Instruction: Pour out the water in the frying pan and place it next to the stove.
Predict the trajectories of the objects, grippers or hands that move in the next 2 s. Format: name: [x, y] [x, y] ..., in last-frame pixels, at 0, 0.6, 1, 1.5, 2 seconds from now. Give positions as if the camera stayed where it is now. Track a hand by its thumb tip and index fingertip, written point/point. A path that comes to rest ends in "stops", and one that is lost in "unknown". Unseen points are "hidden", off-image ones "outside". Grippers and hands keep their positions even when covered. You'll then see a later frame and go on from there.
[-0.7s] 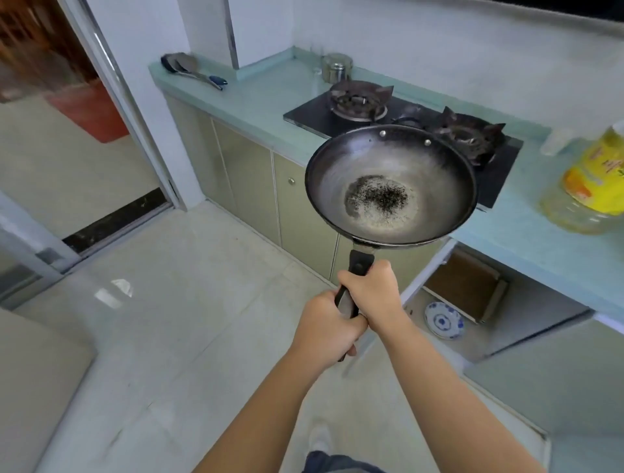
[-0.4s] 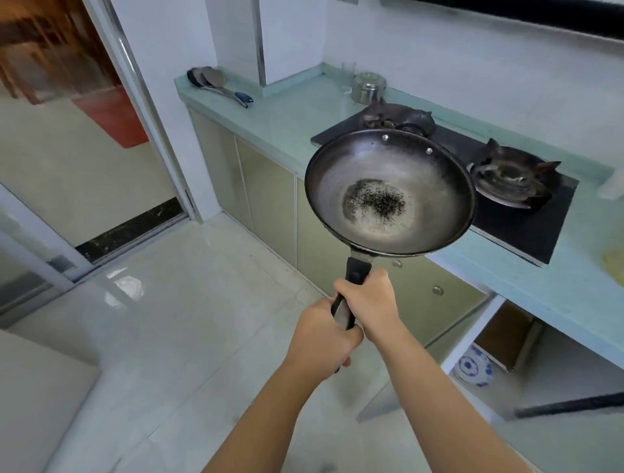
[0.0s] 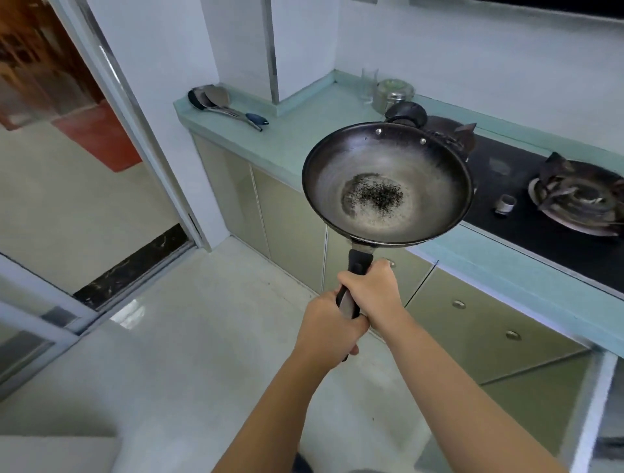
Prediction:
black frying pan: [386, 189] [312, 111] [321, 82] [317, 90] [317, 91]
left hand: [363, 316]/[355, 315] [293, 190]/[286, 189] [296, 143]/[290, 141] [292, 143]/[286, 140] [293, 145]/[290, 145]
right hand: [342, 276]/[360, 273] [283, 173]/[296, 173] [290, 133]/[302, 134] stops

